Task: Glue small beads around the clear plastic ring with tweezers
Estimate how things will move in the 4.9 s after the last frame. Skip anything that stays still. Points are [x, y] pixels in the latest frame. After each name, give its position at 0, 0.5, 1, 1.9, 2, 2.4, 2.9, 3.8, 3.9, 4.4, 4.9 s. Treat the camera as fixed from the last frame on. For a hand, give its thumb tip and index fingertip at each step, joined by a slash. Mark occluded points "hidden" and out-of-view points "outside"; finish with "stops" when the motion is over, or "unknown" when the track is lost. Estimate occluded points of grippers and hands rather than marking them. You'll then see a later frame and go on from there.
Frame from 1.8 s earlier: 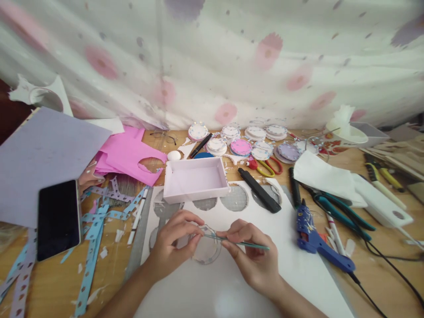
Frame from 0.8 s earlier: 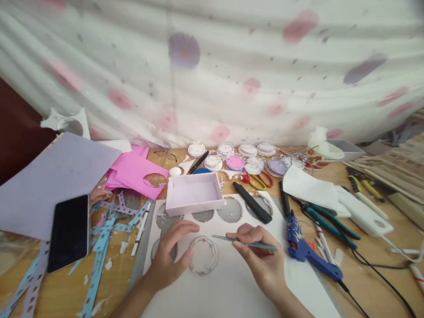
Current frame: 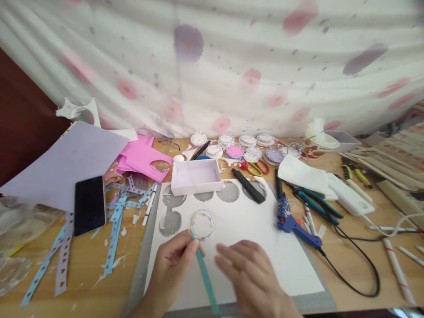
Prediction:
teal tweezers: [205, 272] [202, 244] [202, 241] [202, 237] [202, 237] [202, 237] [202, 236] [202, 237] [202, 237] [202, 236] [206, 237]
blue hot glue gun: [290, 223] [290, 224] [279, 217] [247, 219] [248, 218] [246, 219] [246, 219] [247, 219] [248, 219] [248, 219] [252, 209]
left hand: [196, 240]/[195, 260] [202, 223]/[195, 237] [204, 222]/[192, 230] [204, 226]/[192, 228] [204, 226]/[193, 229] [205, 224]/[193, 229] [205, 225]/[194, 230] [205, 226]/[193, 229] [206, 225]/[193, 229] [205, 224]/[193, 228] [207, 221]/[198, 233]
right hand: [235, 270]/[215, 261] [300, 234]/[299, 223] [270, 217]/[277, 213] [237, 219]/[242, 210] [237, 219]/[242, 209] [236, 218]/[242, 210] [238, 219]/[242, 210] [240, 220]/[243, 212] [240, 221]/[243, 212] [241, 221]/[244, 213] [237, 208]/[246, 204]

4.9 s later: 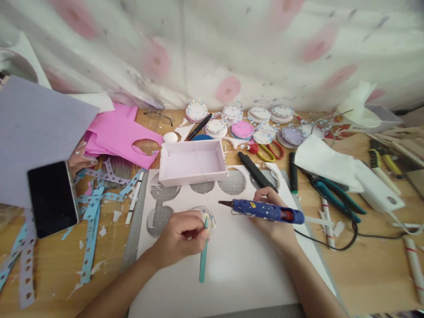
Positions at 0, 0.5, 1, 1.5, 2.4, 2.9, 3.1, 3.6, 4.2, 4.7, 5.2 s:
teal tweezers: [204, 251] [211, 268] [222, 277] [265, 267] [242, 237] [241, 237] [242, 237] [242, 236] [242, 238] [242, 237] [245, 237]
blue hot glue gun: [265, 211] [303, 213] [300, 221] stops
left hand: [205, 228]/[193, 245] [208, 230]/[210, 253] [209, 234]/[200, 266] [215, 238]/[215, 245] [204, 239]/[208, 207] stops
right hand: [245, 209]/[257, 204] [307, 227]/[315, 215] [288, 256]/[308, 253] [250, 243]/[267, 272] [231, 227]/[240, 233] [230, 227]/[239, 234] [231, 227]/[240, 234] [231, 227]/[240, 232] [230, 229]/[240, 235] [231, 228]/[240, 235] [235, 227]/[245, 235]

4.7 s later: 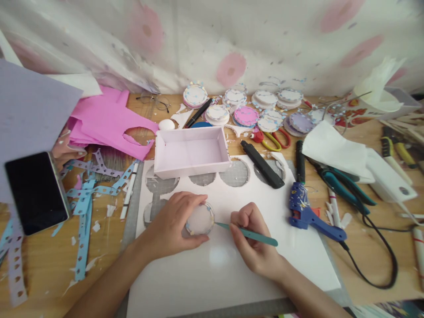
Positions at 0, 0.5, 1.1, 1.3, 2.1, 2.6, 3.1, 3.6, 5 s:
clear plastic ring with beads: [199, 218] [199, 218] [203, 233] [203, 233] [203, 233] [203, 233] [203, 233] [203, 233] [193, 200]
teal tweezers: [246, 233] [251, 233] [283, 237] [311, 239] [262, 179] [227, 178] [260, 183] [272, 201] [245, 195]
pale pink rectangular tray: [191, 152] [191, 152] [191, 152] [191, 152] [194, 162] [195, 162] [193, 162] [192, 154] [191, 152]
left hand: [204, 235]/[208, 199] [205, 236]/[208, 198] [188, 224]/[182, 179] [169, 193]/[170, 167] [186, 212]/[182, 192] [187, 211]/[182, 190] [186, 208]/[180, 189] [181, 197]/[176, 173] [181, 203]/[180, 176]
right hand: [235, 223]/[245, 231] [239, 223]/[250, 231] [271, 222]/[281, 231] [293, 227]/[301, 231] [234, 174]/[238, 175] [214, 174]/[218, 182] [246, 177]/[250, 185] [264, 196]/[268, 205] [241, 190]/[240, 200]

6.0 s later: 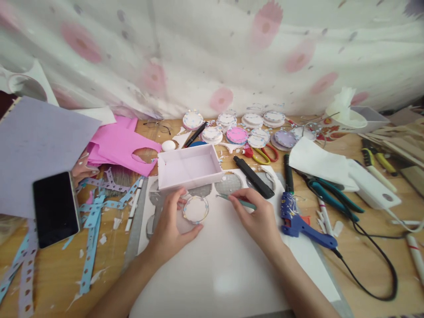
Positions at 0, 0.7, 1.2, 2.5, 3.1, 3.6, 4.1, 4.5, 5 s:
teal tweezers: [241, 202] [248, 199] [236, 228] [227, 232] [227, 237] [211, 290] [194, 307] [195, 297] [199, 258]
blue hot glue gun: [297, 224] [297, 224] [297, 224] [297, 224] [297, 224] [297, 224] [297, 227] [303, 219] [254, 224]
left hand: [197, 221]/[186, 190] [198, 227]/[187, 191] [180, 233]/[188, 236] [187, 234]/[197, 236] [188, 254]/[206, 258] [216, 277]/outside [192, 273]/[202, 308] [199, 269]/[200, 302] [204, 238]/[202, 265]
right hand: [232, 197]/[233, 200] [242, 194]/[247, 200] [233, 226]/[243, 234] [222, 230]/[232, 234] [232, 226]/[242, 232] outside [322, 241]/[317, 224] [302, 231]/[304, 215] [242, 226]/[250, 220]

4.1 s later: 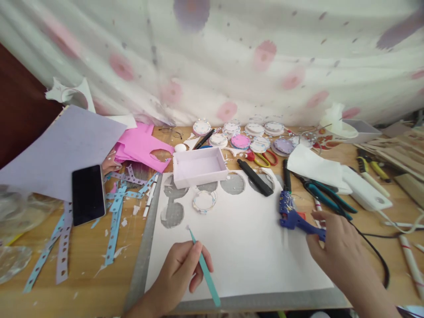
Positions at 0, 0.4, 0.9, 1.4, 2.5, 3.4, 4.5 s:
teal tweezers: [204, 267] [205, 260] [207, 237] [208, 239] [209, 240] [209, 240] [232, 254]
blue hot glue gun: [293, 218] [299, 212] [254, 208] [255, 211] [254, 214] [257, 220] [296, 219]
left hand: [204, 240]/[210, 272] [209, 237]/[208, 268] [212, 219]/[209, 244] [213, 226]/[208, 249] [215, 227]/[208, 251] [215, 227]/[208, 251] [230, 227]/[220, 259]
right hand: [316, 231]/[311, 216] [299, 223]/[300, 210] [244, 212]/[251, 207] [243, 212]/[250, 205] [246, 216]/[251, 207] [250, 215]/[254, 210] [234, 253]/[234, 262]

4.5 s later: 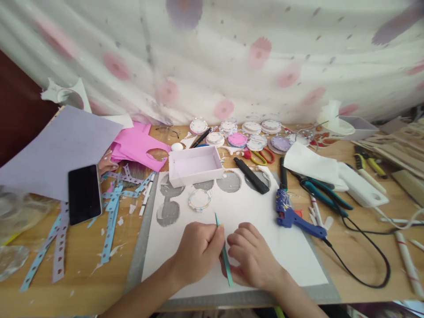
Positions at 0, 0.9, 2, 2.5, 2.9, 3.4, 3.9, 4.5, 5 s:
teal tweezers: [224, 252] [220, 240] [249, 220] [245, 215] [238, 212] [236, 212] stops
left hand: [222, 224]/[213, 256] [216, 213]/[208, 241] [208, 212]/[194, 183] [204, 208]/[200, 183] [206, 212]/[202, 186] stops
right hand: [227, 250]/[227, 260] [217, 232]/[215, 243] [243, 211]/[251, 219] [242, 207]/[250, 213] [234, 204]/[241, 211] [232, 204]/[240, 210] stops

